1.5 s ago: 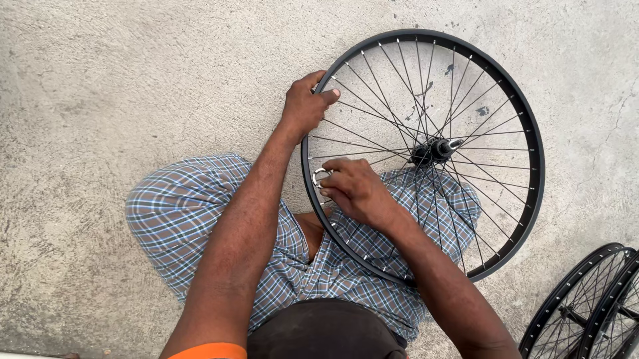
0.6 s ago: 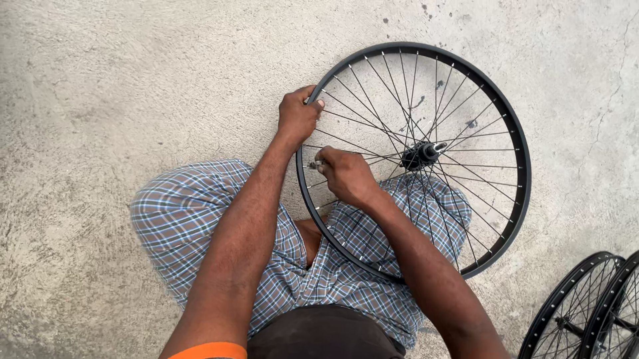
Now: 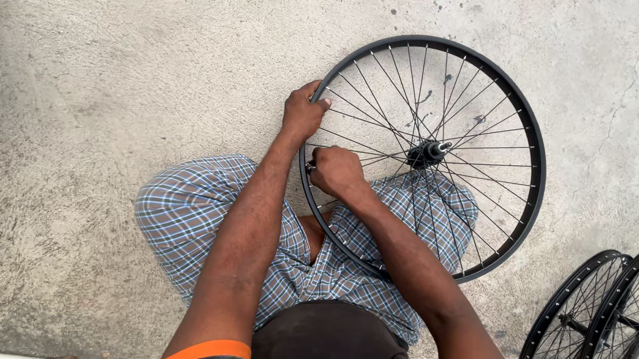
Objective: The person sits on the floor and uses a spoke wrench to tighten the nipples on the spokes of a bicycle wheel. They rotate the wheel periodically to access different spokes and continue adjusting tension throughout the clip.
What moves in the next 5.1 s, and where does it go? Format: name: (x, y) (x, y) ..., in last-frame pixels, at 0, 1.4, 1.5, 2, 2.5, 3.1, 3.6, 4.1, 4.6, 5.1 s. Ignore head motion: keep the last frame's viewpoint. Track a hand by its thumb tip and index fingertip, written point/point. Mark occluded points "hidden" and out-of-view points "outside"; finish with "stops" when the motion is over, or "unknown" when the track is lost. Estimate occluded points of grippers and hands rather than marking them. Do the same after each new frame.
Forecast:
black spoked bicycle wheel: (424, 157) (434, 163) (446, 151) (430, 143) (430, 137) (434, 138) (433, 137) (432, 139) (436, 140) (438, 138)
round metal spoke wrench: (313, 166) (334, 191) (347, 182) (330, 182) (334, 176) (336, 174) (330, 177) (351, 158) (328, 162) (328, 162)
left hand: (333, 96)/(321, 75) (333, 105)/(331, 85) (337, 107)/(332, 83) (329, 101)/(325, 78) (331, 93)/(324, 75) (332, 95)/(327, 80) (331, 95)/(323, 78) (327, 82)/(322, 76) (328, 89)/(323, 82) (328, 92)/(317, 78)
right hand: (318, 171)/(320, 164) (334, 204)/(339, 195) (344, 195)/(350, 189) (327, 183)/(329, 180) (333, 185)/(337, 174) (334, 185)/(333, 163) (335, 183)/(336, 173) (346, 168)/(351, 163) (329, 171)/(333, 159) (329, 174)/(333, 166)

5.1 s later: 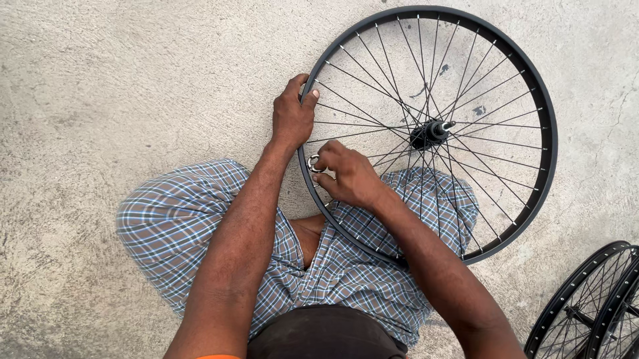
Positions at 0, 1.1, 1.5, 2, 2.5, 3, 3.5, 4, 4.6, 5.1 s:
black spoked bicycle wheel: (428, 136) (420, 151) (419, 153) (417, 156) (420, 155) (420, 167) (421, 157) stops
round metal spoke wrench: (316, 164) (332, 176) (310, 192) (308, 192) (309, 191) (318, 218) (323, 216) (321, 195) (310, 200) (309, 201)
left hand: (315, 91)/(305, 76) (312, 91)/(309, 81) (308, 88)/(308, 85) (311, 92)/(307, 89) (315, 94)/(305, 84) (318, 100)/(312, 91) (315, 103)/(307, 86) (315, 102)/(305, 84) (315, 105)/(302, 87) (312, 106)/(303, 91)
right hand: (317, 175)/(322, 167) (332, 188)/(334, 184) (312, 200)/(312, 183) (310, 204)/(311, 188) (313, 205)/(315, 196) (323, 231)/(319, 206) (326, 221)/(328, 211) (324, 203)/(325, 194) (314, 197)/(313, 193) (316, 204)/(315, 195)

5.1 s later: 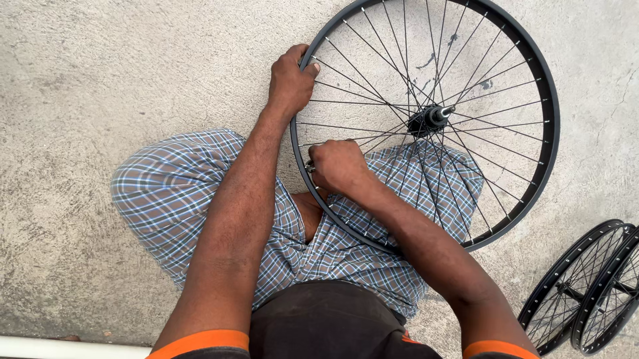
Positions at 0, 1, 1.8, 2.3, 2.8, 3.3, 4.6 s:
black spoked bicycle wheel: (426, 122) (427, 122) (424, 126) (419, 127) (419, 127) (421, 128) (421, 102)
round metal spoke wrench: (312, 167) (313, 166) (332, 149) (308, 153) (305, 155) (311, 156) (321, 147)
left hand: (317, 67)/(307, 52) (318, 66)/(308, 49) (313, 49)/(315, 53) (317, 50)/(315, 55) (315, 54)/(309, 50) (317, 55)/(312, 51) (289, 38)/(299, 38)
right hand: (319, 170)/(318, 161) (316, 168)/(316, 157) (331, 153)/(331, 149) (308, 164)/(313, 148) (310, 166)/(307, 154) (310, 166)/(311, 149) (321, 147)/(321, 144)

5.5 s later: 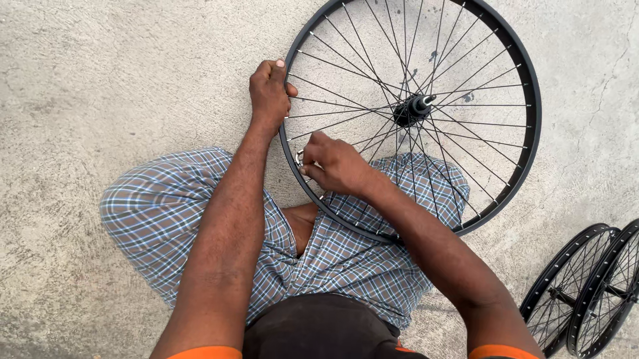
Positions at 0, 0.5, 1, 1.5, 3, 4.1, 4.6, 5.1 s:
black spoked bicycle wheel: (410, 112) (412, 112) (425, 110) (444, 116) (467, 127) (480, 150) (423, 116) (416, 115)
round metal spoke wrench: (303, 159) (306, 157) (307, 163) (316, 156) (319, 159) hidden (315, 155) (316, 156)
left hand: (280, 60)/(289, 71) (285, 61)/(292, 72) (305, 64)/(300, 64) (299, 57)/(306, 56) (307, 51)/(312, 57) (308, 68)/(311, 68) (305, 51)/(305, 61) (304, 63)/(302, 71)
right hand: (305, 171)/(310, 162) (310, 174)/(311, 161) (316, 165)/(310, 152) (325, 162)/(312, 139) (331, 165)/(320, 145) (311, 174)/(319, 156) (315, 156)/(312, 139) (314, 164)/(316, 156)

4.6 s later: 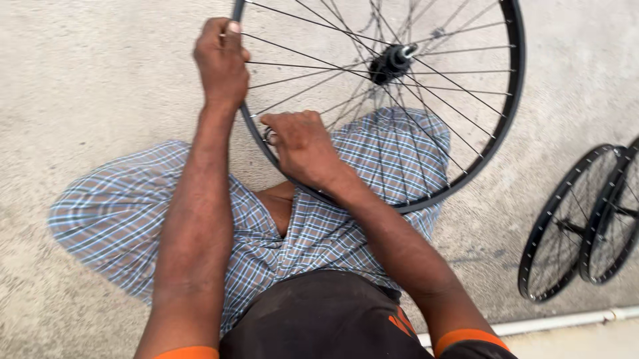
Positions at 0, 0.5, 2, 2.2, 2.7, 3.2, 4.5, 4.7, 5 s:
black spoked bicycle wheel: (387, 67) (382, 68) (378, 70) (376, 72) (377, 71) (378, 71) (375, 75) (376, 77) (380, 81)
round metal spoke wrench: (271, 136) (276, 137) (269, 129) (269, 138) (275, 143) (275, 139) (274, 139) (278, 153) (282, 164)
left hand: (233, 15)/(239, 28) (241, 31)/(243, 42) (249, 40)/(249, 46) (251, 38)/(249, 42) (251, 43)/(248, 48) (252, 44)/(247, 50) (248, 39)/(242, 37) (250, 39)/(250, 45) (254, 47)/(250, 50)
right hand: (271, 137)/(263, 119) (276, 145)/(277, 136) (268, 127)/(266, 122) (271, 139)/(264, 130) (286, 141)/(281, 132) (283, 145)/(272, 128) (273, 141)/(271, 132) (280, 152)/(277, 148) (288, 174)/(284, 169)

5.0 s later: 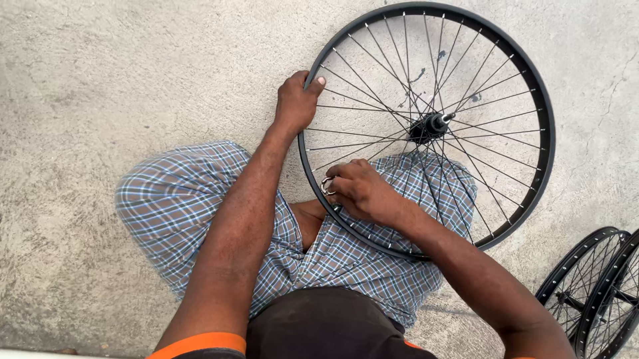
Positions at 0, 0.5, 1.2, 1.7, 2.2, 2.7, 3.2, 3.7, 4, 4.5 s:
black spoked bicycle wheel: (427, 130) (426, 129) (426, 130) (428, 129) (428, 129) (426, 141) (415, 126) (418, 30) (400, 35) (415, 66)
round metal spoke wrench: (329, 186) (319, 167) (317, 167) (316, 170) (318, 170) (323, 195) (345, 162) (335, 85) (331, 95) (312, 120)
left hand: (322, 78)/(315, 80) (323, 76)/(312, 77) (324, 79)/(307, 72) (325, 78)/(306, 66) (326, 78)/(306, 64) (326, 79)/(312, 69) (313, 71)/(307, 71) outside outside (309, 0)/outside
right hand: (333, 196)/(331, 191) (319, 165)/(319, 160) (322, 179)/(327, 174) (319, 174)/(321, 163) (322, 171)/(320, 160) (327, 201)/(330, 193) (348, 165)/(347, 161) (342, 84)/(338, 85) (335, 95)/(333, 89) (315, 113)/(314, 110)

